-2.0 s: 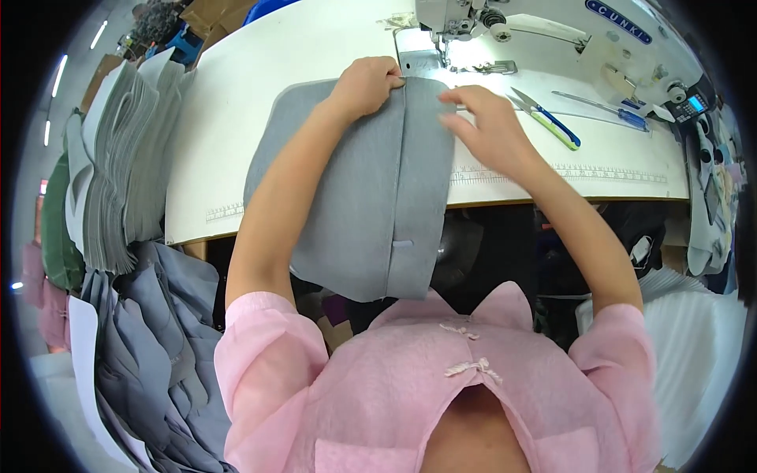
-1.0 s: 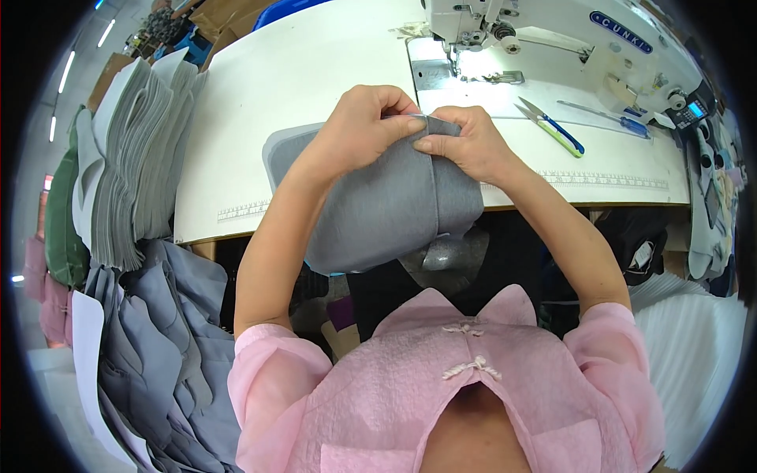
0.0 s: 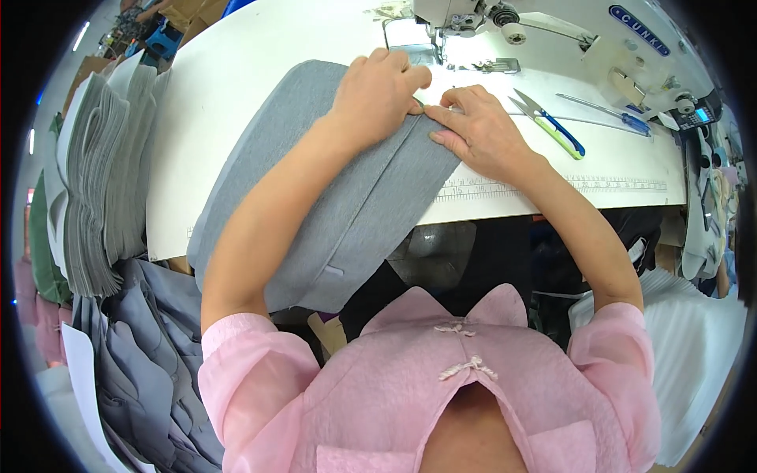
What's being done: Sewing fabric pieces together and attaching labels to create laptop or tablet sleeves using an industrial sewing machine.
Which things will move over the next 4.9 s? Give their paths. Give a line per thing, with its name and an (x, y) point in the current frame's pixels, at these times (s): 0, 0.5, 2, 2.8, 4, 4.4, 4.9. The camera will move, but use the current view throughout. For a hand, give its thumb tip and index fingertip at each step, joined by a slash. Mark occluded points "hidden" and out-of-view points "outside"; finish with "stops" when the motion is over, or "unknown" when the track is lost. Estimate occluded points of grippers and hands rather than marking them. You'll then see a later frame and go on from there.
gray fabric sleeve panel with pocket seam and logo: (322, 192) (315, 180) (309, 71) (271, 91) (303, 87) outside outside
light gray lining fabric piece: (62, 177) (62, 177) hidden hidden (68, 186) (231, 165) (289, 169)
left hand: (414, 104)/(416, 89) (415, 127)/(418, 110) (425, 66)/(433, 65) (302, 85)/(275, 77) (91, 152)/(104, 141) (271, 194)/(272, 175) (326, 179)/(303, 142)
right hand: (434, 136)/(431, 112) (436, 137)/(431, 111) (451, 90)/(450, 74) (375, 109)/(349, 95) (353, 117)/(348, 91) (409, 28)/(401, 26) outside

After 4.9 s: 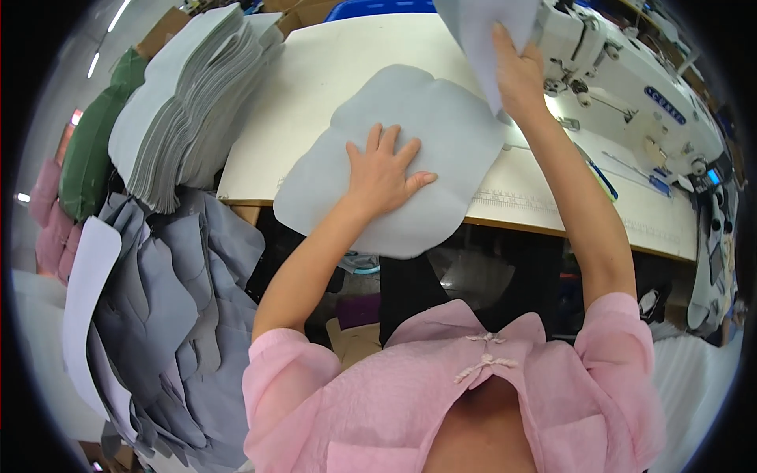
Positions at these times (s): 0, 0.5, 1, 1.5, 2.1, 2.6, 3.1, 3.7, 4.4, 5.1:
gray fabric sleeve panel with pocket seam and logo: (487, 35) (381, 189) (414, 182) (417, 202) (423, 193) (428, 193) (428, 192) (429, 186) (445, 187) (456, 186)
light gray lining fabric piece: (390, 160) (415, 78) (473, 89) (479, 114) (389, 94) (382, 93) hidden hidden hidden hidden
left hand: (425, 174)/(412, 140) (344, 168)/(345, 153) (394, 84)/(399, 76) (453, 135)/(447, 115) (478, 111)/(468, 108) (480, 109)/(470, 107) (479, 113)/(472, 109) (479, 109)/(473, 107) (508, 106)/(504, 105) (510, 94)/(504, 92)
right hand: (490, 35)/(493, 36) (439, 212)/(405, 204) (461, 223)/(436, 218) (490, 231)/(463, 221) (490, 219)/(475, 184) (502, 212)/(492, 191) (499, 214)/(494, 192) (499, 217)/(489, 194) (530, 169)/(520, 147) (533, 152)/(525, 133)

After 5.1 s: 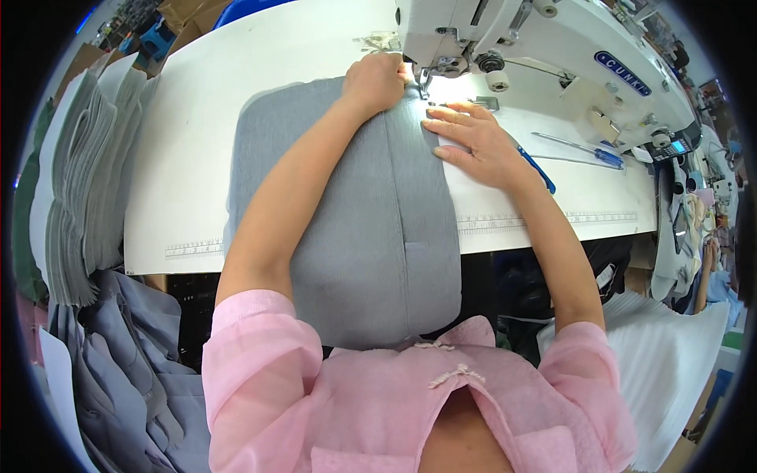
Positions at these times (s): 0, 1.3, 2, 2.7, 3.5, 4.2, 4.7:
gray fabric sleeve panel with pocket seam and logo: (349, 207) (349, 249) (347, 255) (352, 258) (350, 254) (335, 232) (338, 172)
left hand: (405, 77)/(398, 75) (360, 327)/(385, 311) (371, 330)/(396, 321) (384, 331)/(398, 321) (391, 336)/(399, 326) (441, 214)/(426, 164) (438, 161)/(424, 125)
right hand: (436, 151)/(425, 127) (426, 307)/(431, 281) (411, 308)/(404, 308) (417, 318)/(407, 315) (420, 329)/(420, 323) (442, 339)/(431, 328) (451, 277)/(444, 262)

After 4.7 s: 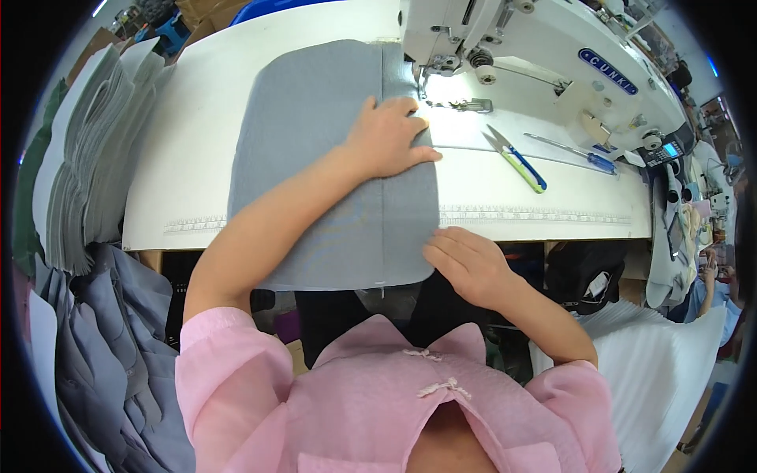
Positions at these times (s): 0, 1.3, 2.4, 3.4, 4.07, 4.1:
gray fabric sleeve panel with pocket seam and logo: (337, 160) (332, 74) (330, 67) (332, 67) (305, 104) (303, 105)
left hand: (433, 157)/(421, 124) (392, 138)/(411, 129) (393, 109)/(407, 100) (391, 115)/(406, 108) (401, 116)/(407, 103) (403, 116)/(407, 103)
right hand: (441, 266)/(434, 249) (430, 132)/(424, 126) (409, 139)/(419, 119) (414, 133)/(423, 116) (420, 124)/(421, 110) (422, 123)/(422, 111)

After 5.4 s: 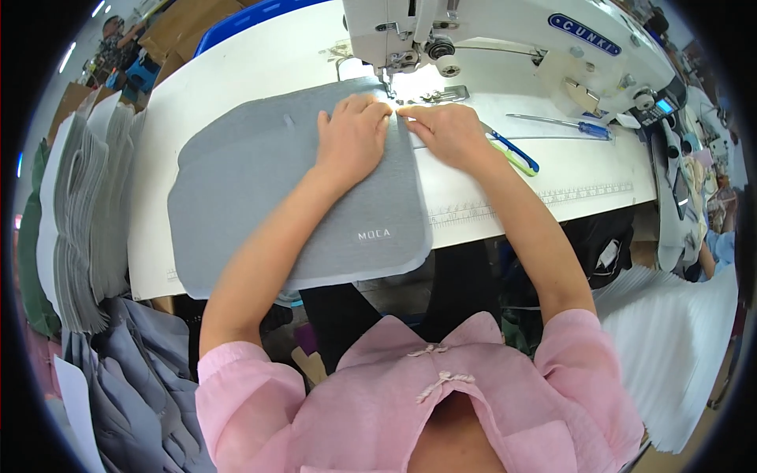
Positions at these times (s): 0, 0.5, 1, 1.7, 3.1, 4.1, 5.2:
gray fabric sleeve panel with pocket seam and logo: (302, 189) (303, 184) (317, 192) (312, 190) (307, 195) (325, 159) (326, 182)
light gray lining fabric piece: hidden hidden (422, 230) (406, 226) (414, 241) (375, 213) (410, 237)
left hand: (381, 121)/(383, 113) (381, 108)/(381, 99) (404, 239)/(399, 200) (380, 218)/(383, 209) (387, 226)/(398, 214) (368, 198)/(365, 186) (386, 232)/(408, 223)
right hand: (406, 122)/(400, 115) (411, 142)/(415, 126) (431, 237)/(429, 210) (434, 237)/(429, 216) (431, 219)/(424, 213) (420, 244)/(417, 218) (433, 220)/(426, 206)

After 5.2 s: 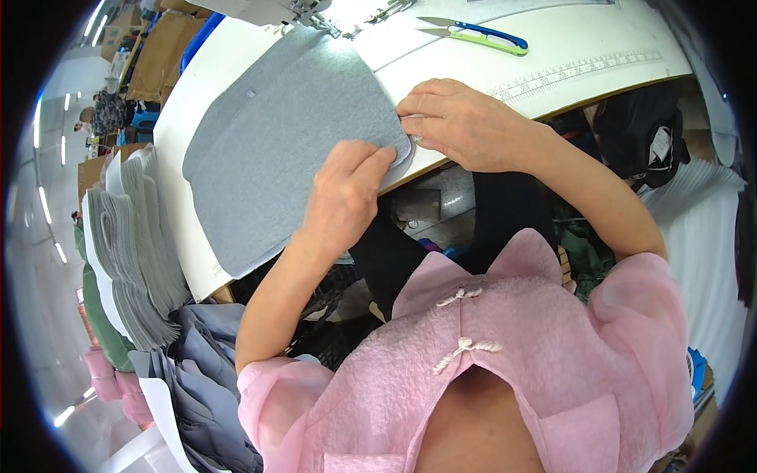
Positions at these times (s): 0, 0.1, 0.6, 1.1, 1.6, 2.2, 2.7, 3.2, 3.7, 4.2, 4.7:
gray fabric sleeve panel with pocket seam and logo: (293, 142) (294, 142) (287, 153) (281, 161) (273, 158) (275, 148) (254, 120) (253, 122) (243, 118) (240, 125) (240, 123)
left hand: (375, 167)/(392, 150) (380, 173)/(396, 153) (386, 183)/(405, 152) (385, 174)/(395, 151) (370, 110)/(360, 91) (365, 60)/(346, 45) (350, 60)/(335, 51) (337, 111)/(346, 90) (346, 106)/(354, 91) (353, 108)/(363, 94) (351, 106)/(367, 94)
right hand: (423, 138)/(411, 125) (423, 138)/(411, 126) (434, 147)/(419, 137) (426, 151)/(412, 141) (429, 150)/(407, 141) (421, 134)/(399, 128) (383, 84)/(371, 81) (377, 76)/(367, 73) (380, 80)/(373, 77) stops

